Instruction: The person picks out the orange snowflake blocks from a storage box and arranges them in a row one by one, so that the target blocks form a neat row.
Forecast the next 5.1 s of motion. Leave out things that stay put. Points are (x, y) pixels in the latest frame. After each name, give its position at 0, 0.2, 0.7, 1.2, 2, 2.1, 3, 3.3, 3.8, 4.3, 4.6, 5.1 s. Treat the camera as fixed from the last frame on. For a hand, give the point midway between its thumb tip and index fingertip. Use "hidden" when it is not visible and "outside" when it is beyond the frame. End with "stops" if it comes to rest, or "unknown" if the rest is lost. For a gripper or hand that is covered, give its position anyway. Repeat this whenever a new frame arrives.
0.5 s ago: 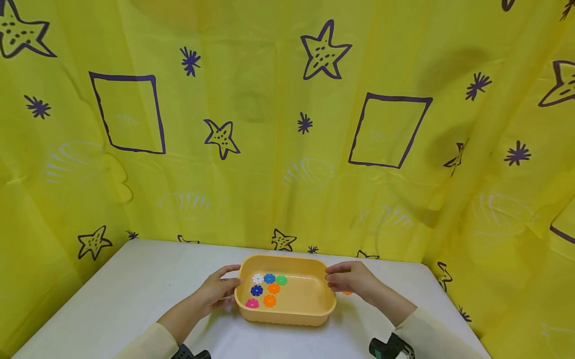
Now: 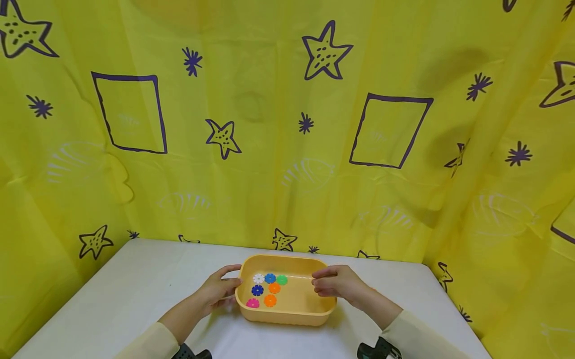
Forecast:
right hand: (317, 281) (312, 284) (301, 291) (292, 293) (280, 297) (280, 297) (275, 300) stops

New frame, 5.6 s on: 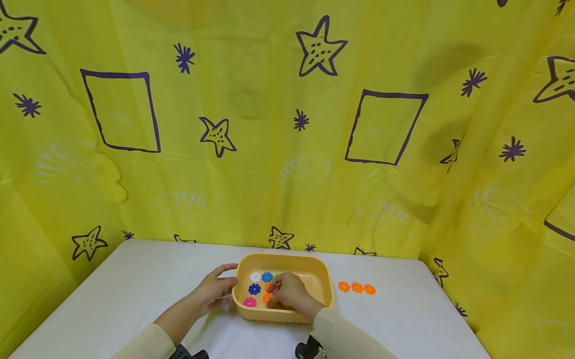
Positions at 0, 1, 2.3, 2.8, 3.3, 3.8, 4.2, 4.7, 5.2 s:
orange snowflake block: (268, 298) (268, 297) (270, 295) (270, 295) (274, 295) (279, 295) (280, 295) (285, 294) (290, 292)
right hand: (272, 302) (273, 301) (276, 294) (276, 292) (280, 293) (284, 293) (285, 292) (290, 291) (296, 289)

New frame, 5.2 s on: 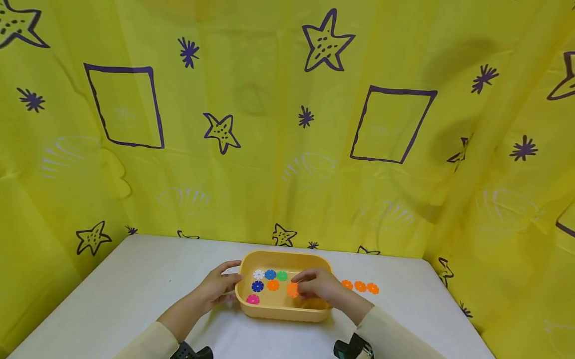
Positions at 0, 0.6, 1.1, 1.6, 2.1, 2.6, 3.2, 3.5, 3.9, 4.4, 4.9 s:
orange snowflake block: (293, 290) (299, 291) (306, 290) (313, 287) (323, 285) (333, 283) (344, 286) (348, 289) (349, 295) (348, 299) (349, 301)
right hand: (299, 287) (304, 287) (311, 287) (319, 284) (328, 282) (338, 280) (351, 286) (353, 290) (355, 295) (354, 300) (355, 301)

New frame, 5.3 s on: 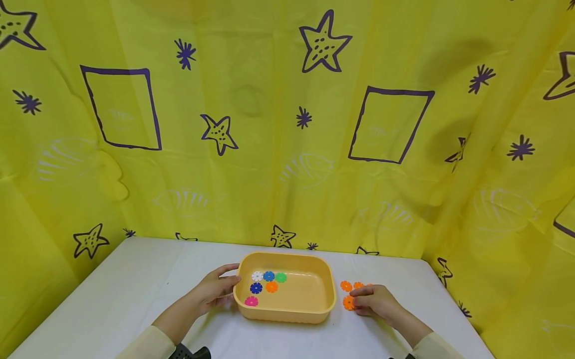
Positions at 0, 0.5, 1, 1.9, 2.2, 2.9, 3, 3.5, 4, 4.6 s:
right hand: (356, 302) (357, 302) (357, 297) (326, 284) (314, 284) (296, 283) (294, 283) (284, 284) (281, 283) (277, 287)

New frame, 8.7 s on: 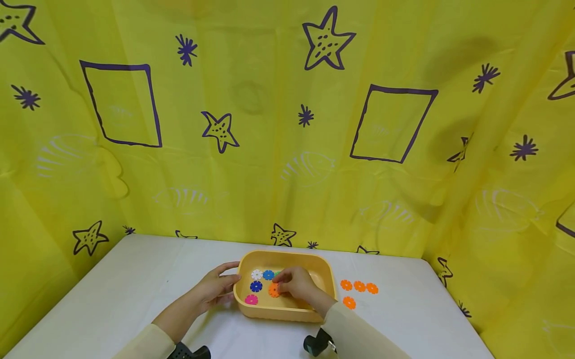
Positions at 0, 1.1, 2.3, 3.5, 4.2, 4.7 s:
orange snowflake block: (274, 290) (280, 294) (295, 291) (308, 288) (317, 288) (326, 288)
right hand: (279, 288) (285, 292) (301, 290) (314, 286) (323, 285) (332, 286)

